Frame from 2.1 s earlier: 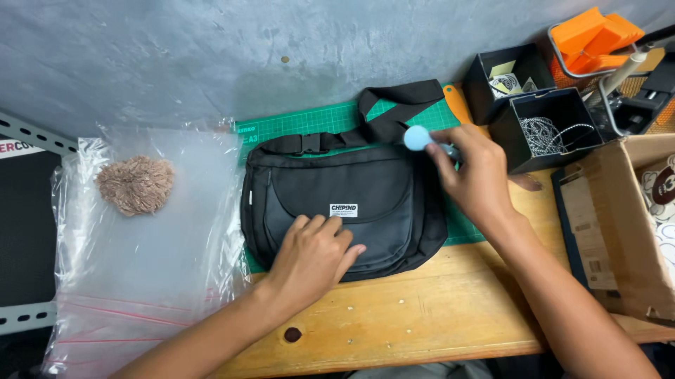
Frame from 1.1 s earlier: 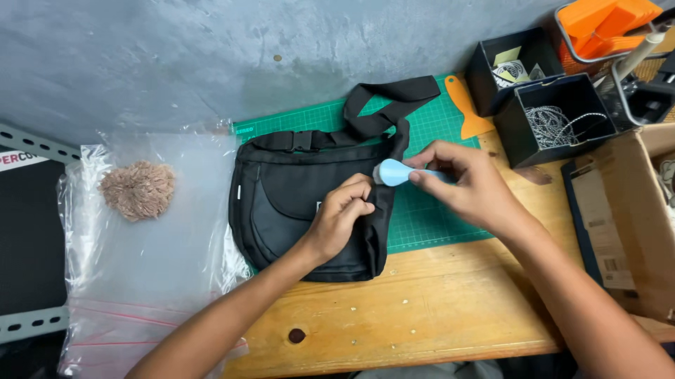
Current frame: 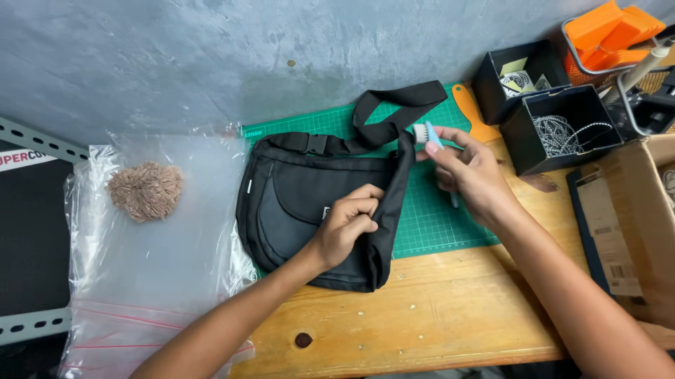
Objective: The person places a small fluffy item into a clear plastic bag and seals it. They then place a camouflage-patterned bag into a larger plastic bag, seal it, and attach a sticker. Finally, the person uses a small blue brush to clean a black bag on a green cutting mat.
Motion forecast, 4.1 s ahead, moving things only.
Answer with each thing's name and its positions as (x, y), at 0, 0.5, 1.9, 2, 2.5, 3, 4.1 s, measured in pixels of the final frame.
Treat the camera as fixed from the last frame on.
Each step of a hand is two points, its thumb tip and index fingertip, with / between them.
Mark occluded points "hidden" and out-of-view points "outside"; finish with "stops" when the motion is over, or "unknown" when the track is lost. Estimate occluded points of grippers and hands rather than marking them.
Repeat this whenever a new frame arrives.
small blue brush: (437, 147) (452, 145) (437, 166) (433, 185) (430, 187) (441, 139) (422, 184)
left hand: (375, 226)/(363, 231) (426, 182)/(411, 153) (414, 171)/(417, 150) (412, 172)/(418, 150) (404, 170)/(414, 148) (407, 172)/(409, 137) (401, 172)/(410, 142)
right hand: (427, 148)/(427, 132) (426, 163)/(433, 154) (430, 175)/(430, 162) (429, 185)/(429, 172) (427, 188)/(425, 180) (437, 142)/(435, 128) (422, 189)/(421, 182)

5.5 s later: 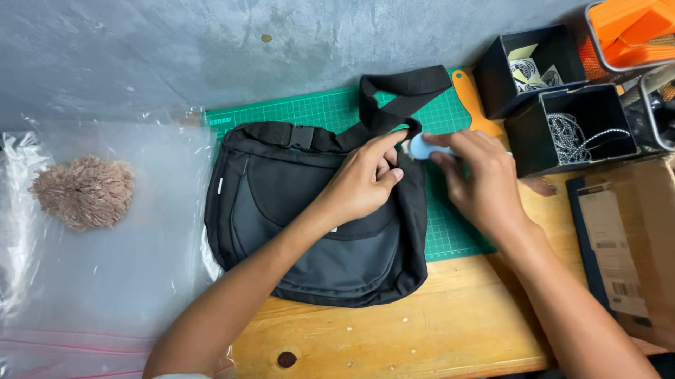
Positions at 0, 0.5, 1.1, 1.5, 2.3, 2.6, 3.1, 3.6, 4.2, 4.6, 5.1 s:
small blue brush: (433, 148) (426, 172) (433, 212) (436, 156) (395, 137) (374, 154) (389, 158) (376, 127) (391, 160) (395, 164) (373, 153)
left hand: (397, 173)/(407, 135) (395, 174)/(403, 134) (399, 174)/(408, 135) (405, 170)/(405, 142) (365, 111)/(370, 116) (359, 101)/(369, 103) (352, 97)/(362, 98) (343, 103)/(352, 105) (334, 101)/(344, 110) (337, 102)/(349, 100) (344, 97)/(348, 99)
right hand: (433, 152)/(428, 140) (426, 176)/(420, 170) (435, 213)/(423, 205) (435, 162)/(431, 146) (391, 145)/(383, 134) (375, 155)/(368, 148) (388, 158)/(382, 152) (375, 139)/(368, 126) (388, 158)/(378, 155) (391, 160)/(382, 157) (376, 156)/(369, 149)

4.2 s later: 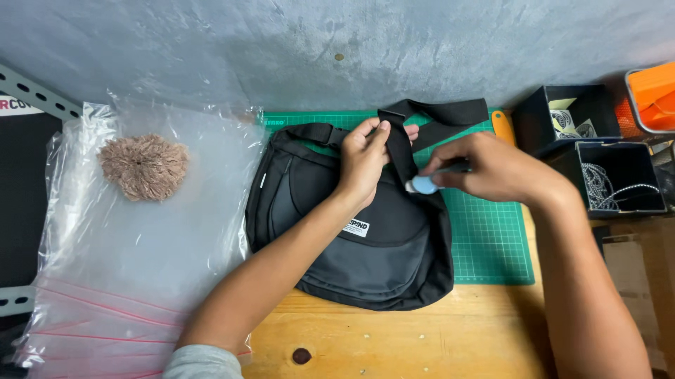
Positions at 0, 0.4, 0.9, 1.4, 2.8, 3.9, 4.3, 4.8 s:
small blue brush: (433, 181) (440, 185) (417, 173) (420, 153) (420, 176) (432, 152) (421, 148) (425, 171)
left hand: (388, 121)/(395, 130) (389, 122)/(400, 122) (400, 118)/(403, 121) (398, 122)/(400, 116) (391, 128)/(377, 93) (440, 267)/(428, 211) (444, 275)/(426, 213) (453, 274)/(422, 213)
right hand: (432, 178)/(422, 175) (436, 180)/(428, 177) (420, 175)/(414, 169) (428, 160)/(416, 150) (426, 176)/(421, 173) (431, 159)/(430, 150) (417, 151)/(419, 143) (424, 176)/(419, 171)

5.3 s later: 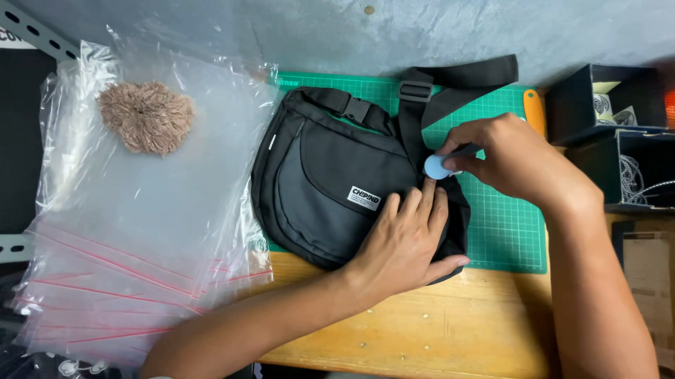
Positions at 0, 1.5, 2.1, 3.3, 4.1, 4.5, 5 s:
small blue brush: (446, 164) (440, 170) (445, 143) (480, 190) (444, 184) (433, 167) (436, 179)
left hand: (471, 257)/(439, 189) (462, 249)/(438, 191) (463, 249)/(438, 190) (411, 211)/(425, 184) (399, 201)/(421, 170) (397, 198)/(416, 168) (406, 206)/(422, 174)
right hand: (446, 165)/(439, 160) (440, 167)/(439, 168) (448, 151)/(445, 142) (475, 195)/(479, 187) (447, 195)/(451, 190) (439, 178)/(439, 170) (438, 187)/(444, 183)

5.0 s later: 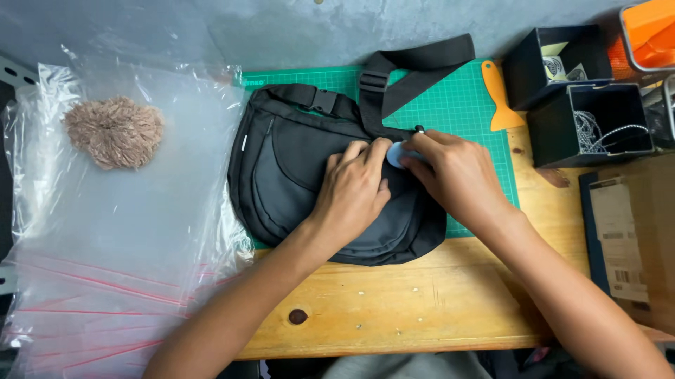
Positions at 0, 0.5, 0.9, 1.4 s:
small blue brush: (407, 155) (446, 157) (444, 170) (460, 203)
left hand: (383, 185)/(392, 151) (382, 186)/(396, 159) (382, 185)/(399, 156) (393, 180)/(413, 137)
right hand: (410, 162)/(416, 158) (449, 165)/(455, 165) (450, 176)/(453, 166) (461, 196)/(465, 206)

